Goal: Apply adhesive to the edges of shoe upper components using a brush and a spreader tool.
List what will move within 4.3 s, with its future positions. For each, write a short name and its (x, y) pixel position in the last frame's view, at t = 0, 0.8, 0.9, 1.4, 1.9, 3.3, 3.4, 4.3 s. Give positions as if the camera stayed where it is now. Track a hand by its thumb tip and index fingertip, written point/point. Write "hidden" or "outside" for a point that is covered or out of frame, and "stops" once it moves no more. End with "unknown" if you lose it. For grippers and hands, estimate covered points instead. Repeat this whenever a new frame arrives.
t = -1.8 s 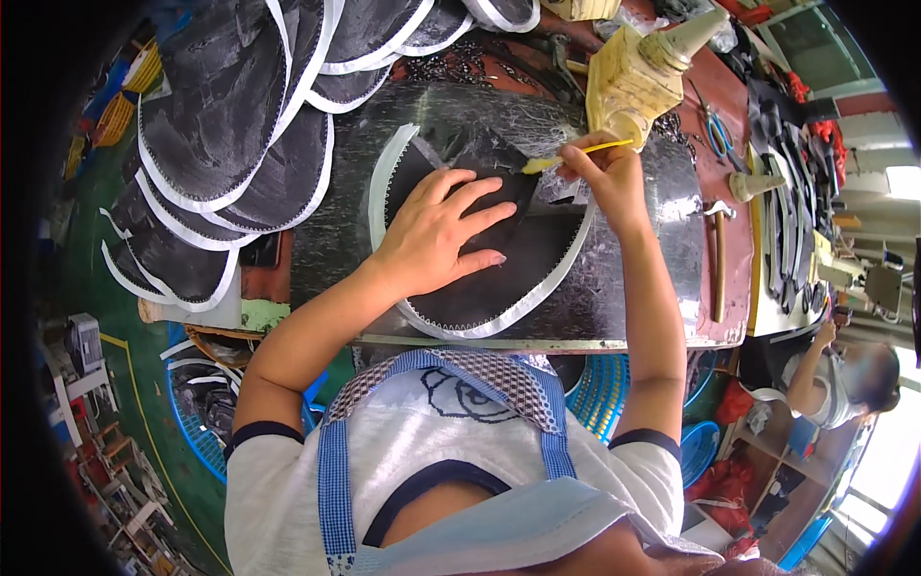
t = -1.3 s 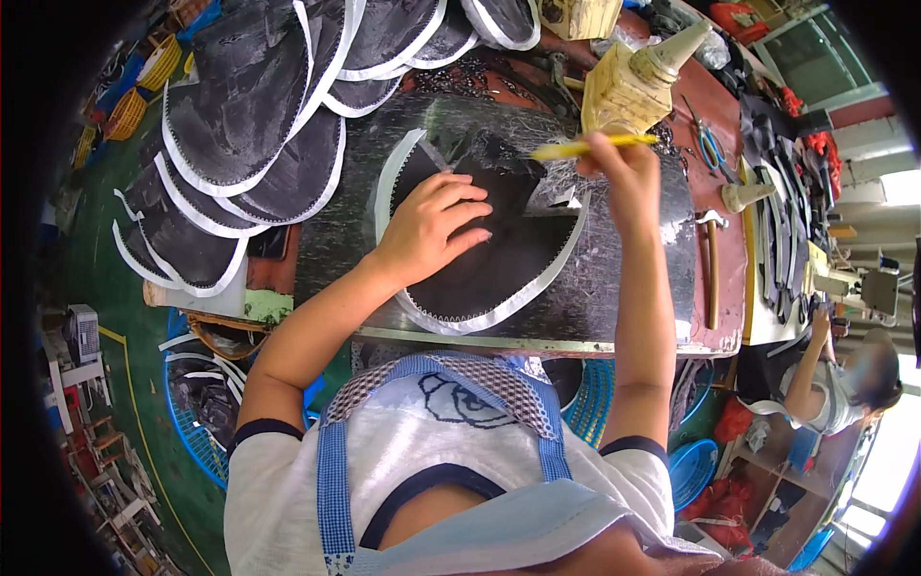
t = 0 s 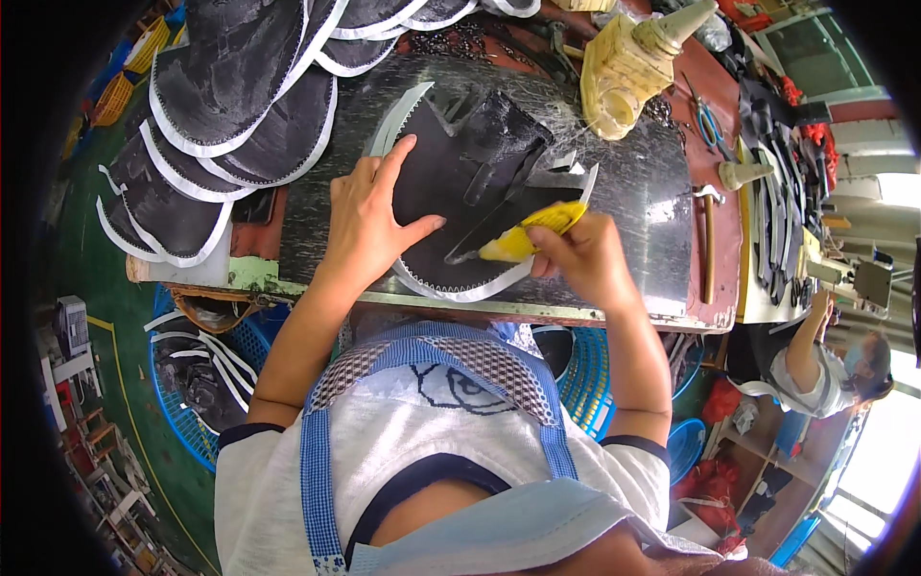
yellow glue brush: (532, 230) (628, 104) (664, 109) (447, 107) (511, 240) (641, 109) (685, 120) (513, 77)
black shoe upper with white trim: (478, 197) (472, 181) (468, 180) (472, 185) (483, 173) (160, 377) (205, 316) (182, 329)
left hand: (433, 221)/(416, 139) (394, 190)/(372, 138) (370, 178)/(382, 154) (393, 194)/(400, 172) (395, 173)/(403, 147) (170, 435)/(160, 436) (180, 344)/(169, 356) (479, 211)/(490, 149)
right hand: (561, 204)/(554, 211) (635, 96)/(644, 111) (659, 103)/(658, 117) (453, 126)/(442, 113) (530, 237)/(506, 222) (657, 109)/(650, 115) (693, 111)/(686, 126) (500, 77)/(507, 72)

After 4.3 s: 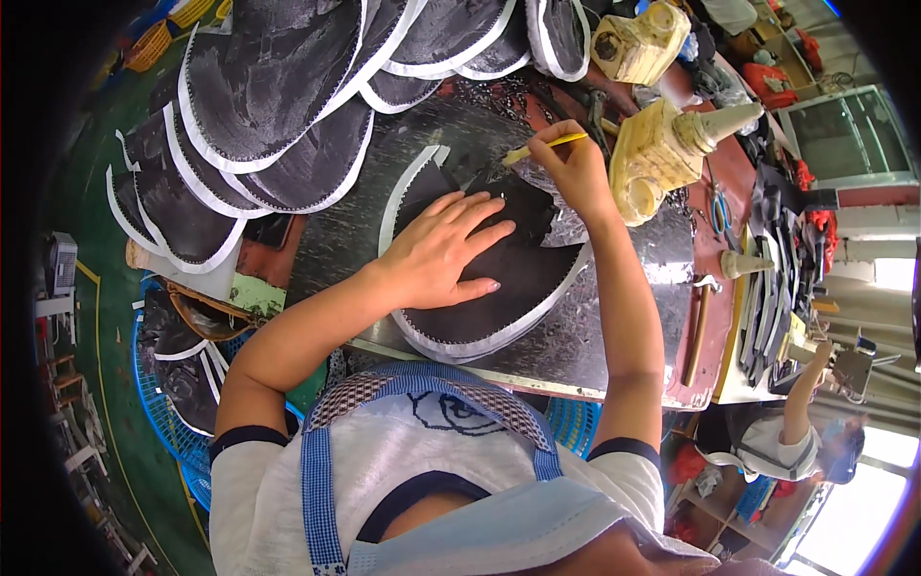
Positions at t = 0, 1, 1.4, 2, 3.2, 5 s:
yellow glue brush: (544, 147) (608, 183) (578, 201) (656, 193) (681, 206) (692, 202)
black shoe upper with white trim: (485, 255) (485, 255) (485, 255) (489, 264) (490, 251) (174, 342)
left hand: (490, 282)/(511, 223) (494, 281)/(504, 233) (487, 281)/(481, 248) (442, 272)/(430, 195) (405, 242)/(405, 209) (191, 385)/(185, 380)
right hand: (531, 145)/(539, 141) (614, 169)/(603, 179) (563, 192)/(566, 196) (658, 184)/(660, 201) (686, 199)/(678, 206) (700, 222)/(697, 205)

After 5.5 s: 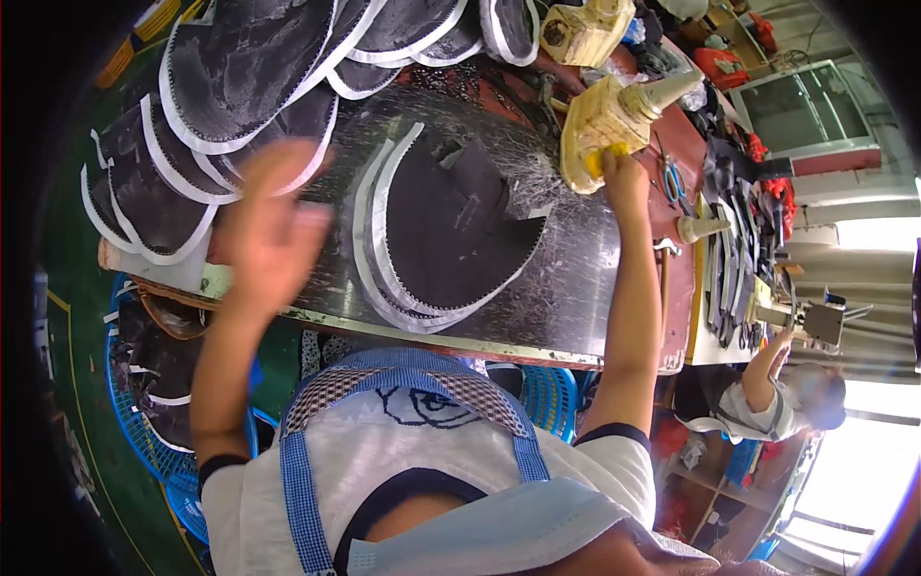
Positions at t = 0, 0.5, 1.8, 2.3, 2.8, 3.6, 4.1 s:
yellow glue brush: (606, 157) (501, 147) (540, 159) (513, 149) (619, 158) (508, 253) (443, 153)
black shoe upper with white trim: (458, 226) (458, 226) (458, 226) (458, 226) (455, 231) (442, 216) (443, 213)
left hand: (310, 222)/(308, 169) (453, 240)/(466, 188) (453, 237)/(461, 192) (435, 229)/(424, 206) (410, 238)/(408, 181) (412, 267)/(386, 178) (376, 228)/(379, 211)
right hand: (608, 152)/(616, 166) (505, 134)/(501, 138) (538, 142)/(531, 151) (500, 141)/(503, 150) (616, 145)/(609, 163) (516, 244)/(514, 241) (445, 174)/(438, 160)

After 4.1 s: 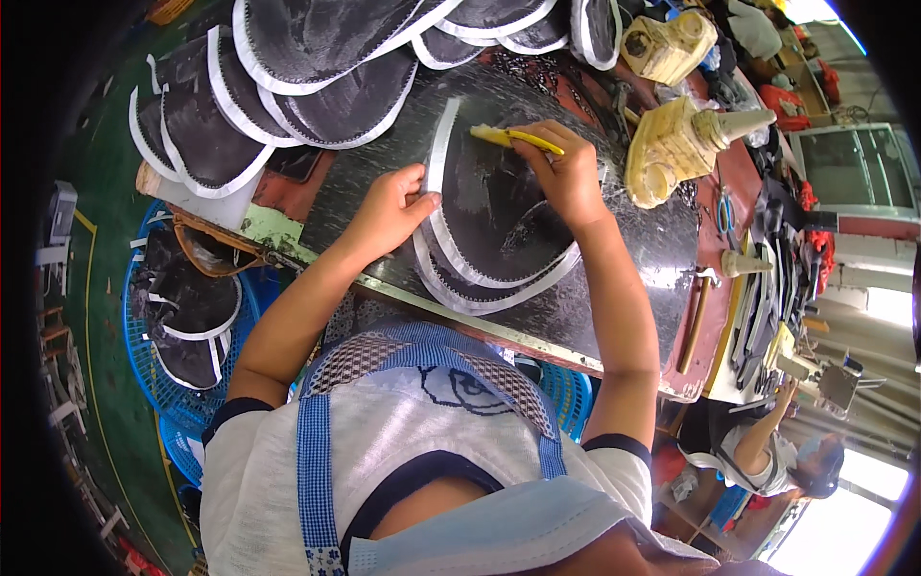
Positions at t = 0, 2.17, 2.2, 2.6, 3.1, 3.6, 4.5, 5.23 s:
yellow glue brush: (518, 138) (614, 166) (593, 160) (542, 120) (576, 144) (554, 161) (608, 235) (464, 273)
black shoe upper with white trim: (507, 199) (191, 315) stops
left hand: (436, 201)/(440, 184) (491, 245)/(516, 193) (491, 245)/(516, 193) unknown
right hand: (517, 160)/(513, 145) (630, 160)/(612, 156) (609, 152)/(594, 150) (531, 120)/(535, 123) (588, 135)/(575, 150) (545, 152)/(545, 163) (588, 239)/(584, 241) (468, 270)/(463, 257)

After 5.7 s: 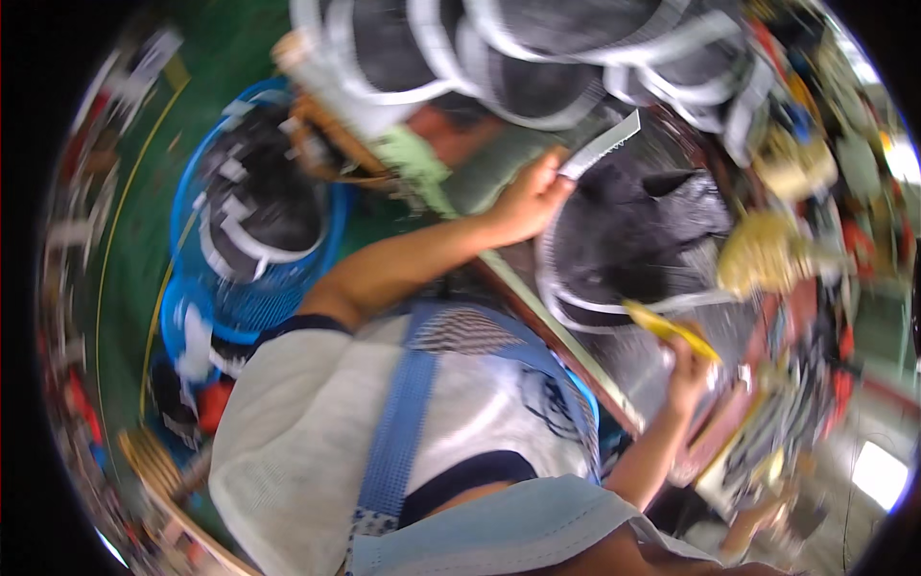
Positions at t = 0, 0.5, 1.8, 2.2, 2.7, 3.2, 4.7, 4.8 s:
yellow glue brush: (671, 330) (751, 295) (694, 218) (715, 256) (767, 303) (679, 291) (681, 310) (737, 317)
black shoe upper with white trim: (633, 223) (254, 202) (299, 196) stops
black shoe upper with white trim: hidden (604, 259) (604, 259) (604, 259) (620, 277) (617, 247) (601, 241) (559, 208)
left hand: (570, 181)/(573, 164) (250, 245)/(242, 243) (608, 288)/(645, 263) (609, 274)/(640, 249) (612, 254)/(647, 218) (585, 257)/(624, 188) (552, 196)/(554, 188) (493, 169)/(499, 160)
right hand: (677, 340)/(671, 333) (762, 320)/(762, 307) (688, 213)/(684, 221) (714, 242)/(699, 251) (764, 288)/(749, 296) (693, 287)/(682, 291) (684, 305)/(676, 303) (725, 306)/(718, 311)

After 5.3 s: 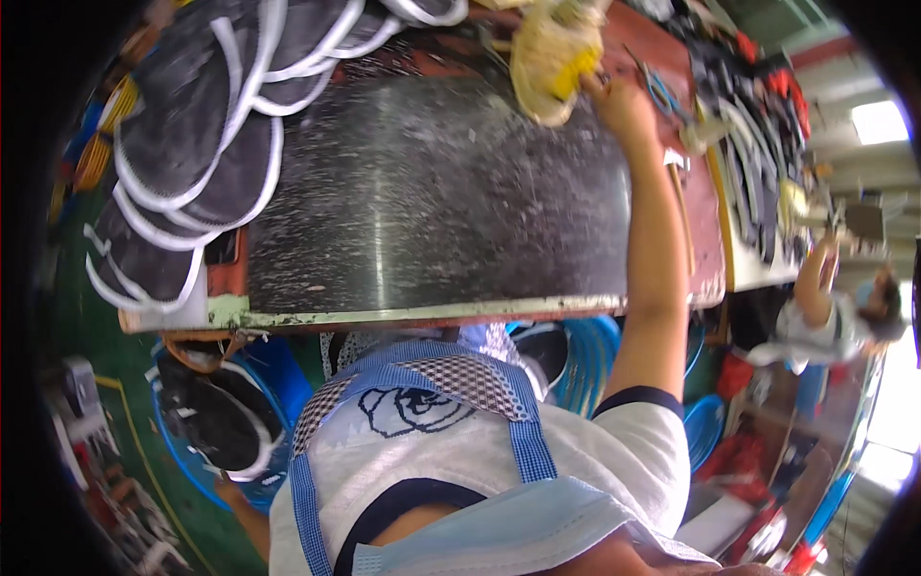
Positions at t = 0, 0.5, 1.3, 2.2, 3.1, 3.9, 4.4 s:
yellow glue brush: (574, 73) (583, 74) (597, 76) stops
black shoe upper with white trim: (223, 418) hidden hidden hidden hidden (189, 389) (189, 389)
bunch of black shoe uppers: hidden (524, 408) (524, 408) (515, 367) (589, 417) (514, 255) (461, 187)
left hand: (204, 456)/(199, 456) (492, 232)/(525, 201) (589, 319)/(637, 285) (576, 327)/(624, 294) (591, 321)/(648, 291) (411, 151)/(428, 90) (452, 156)/(448, 83)
right hand: (594, 80)/(614, 97) (600, 381)/(594, 384) (478, 381)/(491, 376) (521, 366)/(540, 358) (614, 445)/(615, 428) (586, 328)/(555, 285) (466, 243)/(434, 238)

